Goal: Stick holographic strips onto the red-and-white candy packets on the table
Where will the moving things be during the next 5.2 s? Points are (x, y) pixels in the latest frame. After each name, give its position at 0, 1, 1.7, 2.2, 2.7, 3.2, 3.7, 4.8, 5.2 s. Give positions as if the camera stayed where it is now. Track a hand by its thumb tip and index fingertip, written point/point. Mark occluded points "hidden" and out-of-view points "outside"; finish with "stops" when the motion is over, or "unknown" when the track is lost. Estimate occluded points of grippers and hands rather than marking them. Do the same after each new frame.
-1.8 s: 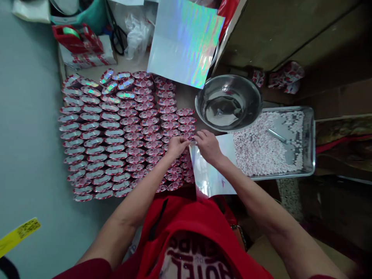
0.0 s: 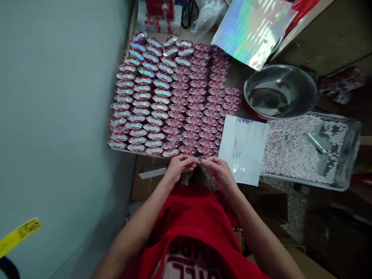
holographic strip: (198, 160) (170, 146) (170, 147) (166, 146) (166, 146) (166, 146) hidden hidden hidden
holographic strip: hidden hidden hidden hidden hidden (168, 152) (173, 140) hidden hidden
left hand: (195, 158)/(193, 160) (164, 147)/(162, 148) (164, 146)/(156, 146) (165, 154)/(174, 162) (173, 160)/(168, 152) (164, 152)/(165, 155) (167, 138)/(166, 140) (200, 130)/(195, 130) (221, 119)/(220, 117)
right hand: (203, 160)/(207, 165) (176, 143)/(178, 146) (176, 144)/(184, 142) (173, 135)/(183, 139) (175, 132)/(181, 144) (171, 146)/(181, 144) (178, 138)/(183, 135) (234, 143)/(236, 137) (234, 118)/(230, 113)

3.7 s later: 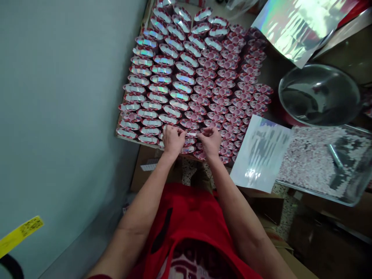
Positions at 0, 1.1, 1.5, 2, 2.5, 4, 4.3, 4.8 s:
left hand: (184, 132)/(183, 134) (229, 128)/(221, 127) (250, 119)/(248, 116) (253, 122)/(253, 119) (272, 122)/(269, 118) (269, 120)/(263, 124) (271, 120)/(265, 124) (268, 119)/(265, 122)
right hand: (198, 133)/(204, 131) (271, 148)/(271, 142) (262, 118)/(259, 113) (271, 120)/(273, 106) (277, 122)/(274, 116) (268, 133)/(263, 131) (270, 133)/(268, 133) (268, 135)/(266, 134)

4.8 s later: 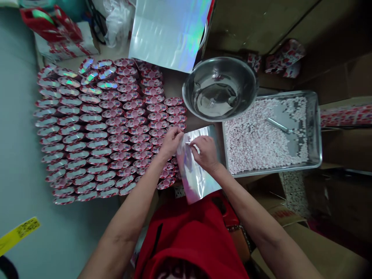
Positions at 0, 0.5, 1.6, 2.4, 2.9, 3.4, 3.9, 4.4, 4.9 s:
holographic strip: hidden hidden (187, 163) (152, 182) (125, 181) (126, 174) stops
left hand: (182, 134)/(181, 137) (183, 134)/(182, 136) (181, 129)/(181, 131) (149, 183)/(151, 180) (121, 182)/(120, 186) (120, 175)/(117, 179) (109, 179)/(103, 178) (109, 193)/(119, 190) (112, 167)/(110, 169)
right hand: (191, 147)/(189, 146) (189, 146)/(185, 145) (193, 165)/(192, 166) (149, 187)/(160, 185) (128, 179)/(134, 177) (131, 171)/(136, 169) (133, 168)/(141, 167) (115, 161)/(129, 165) (121, 167)/(131, 162)

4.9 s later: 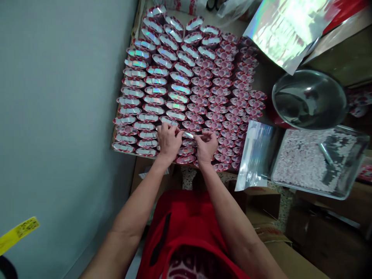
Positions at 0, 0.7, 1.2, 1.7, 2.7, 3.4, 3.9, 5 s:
holographic sticker sheet: (258, 156) (258, 156) (255, 158) (254, 159) (243, 159) (245, 164) (250, 157) (248, 153)
holographic strip: hidden hidden hidden hidden hidden hidden (296, 145) (192, 126)
left hand: (182, 132)/(179, 133) (179, 128)/(172, 125) (267, 128)/(267, 124) (263, 127)/(263, 129) (246, 128)/(242, 129) (247, 131)/(245, 134) (266, 120)/(262, 119) (185, 123)/(184, 124)
right hand: (195, 134)/(203, 134) (194, 132)/(201, 128) (279, 143)/(277, 143) (271, 131)/(266, 122) (250, 138)/(250, 125) (258, 145)/(254, 138) (299, 149)/(297, 151) (200, 126)/(199, 130)

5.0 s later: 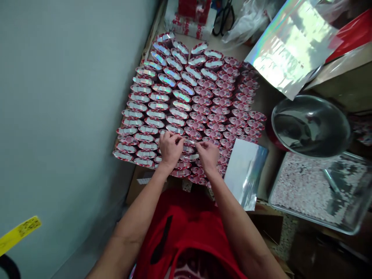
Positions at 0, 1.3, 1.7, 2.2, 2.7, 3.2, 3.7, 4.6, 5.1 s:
holographic strip: hidden (195, 147) (192, 141) (194, 133) (194, 132) (197, 134) hidden hidden hidden
left hand: (183, 138)/(182, 139) (190, 145)/(191, 150) (189, 137)/(187, 140) (187, 128)/(185, 129) (187, 128)/(186, 129) (204, 123)/(199, 119) (262, 147)/(262, 144) (253, 143)/(250, 146) (247, 140)/(246, 143)
right hand: (197, 142)/(196, 146) (194, 130)/(202, 139) (196, 141)/(203, 137) (198, 133)/(205, 131) (198, 133)/(207, 129) (205, 138)/(210, 138) (281, 162)/(278, 156) (257, 152)/(258, 142) (267, 165)/(266, 168)

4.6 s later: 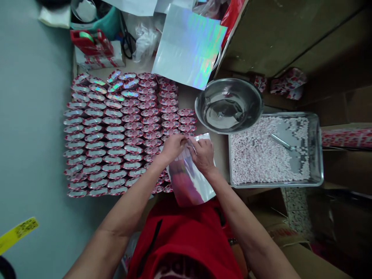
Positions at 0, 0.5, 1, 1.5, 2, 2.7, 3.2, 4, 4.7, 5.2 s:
holographic strip: hidden (187, 159) (157, 154) (138, 148) (133, 143) (129, 143) (122, 144) hidden hidden hidden
holographic strip: hidden hidden hidden hidden hidden hidden (128, 152) (134, 135) hidden hidden
left hand: (185, 140)/(187, 143) (180, 139)/(183, 141) (147, 143)/(156, 149) (136, 146)/(136, 148) (127, 142)/(127, 143) (124, 142)/(116, 140) (123, 150)/(128, 153) (129, 133)/(124, 134) (191, 144)/(191, 135) (188, 144)/(188, 146)
right hand: (189, 148)/(189, 138) (189, 159)/(191, 161) (159, 151)/(167, 154) (140, 145)/(147, 148) (140, 141)/(143, 144) (135, 138)/(145, 138) (125, 137)/(139, 138) (139, 132)/(145, 129) (206, 139)/(211, 139) (209, 147)/(209, 142)

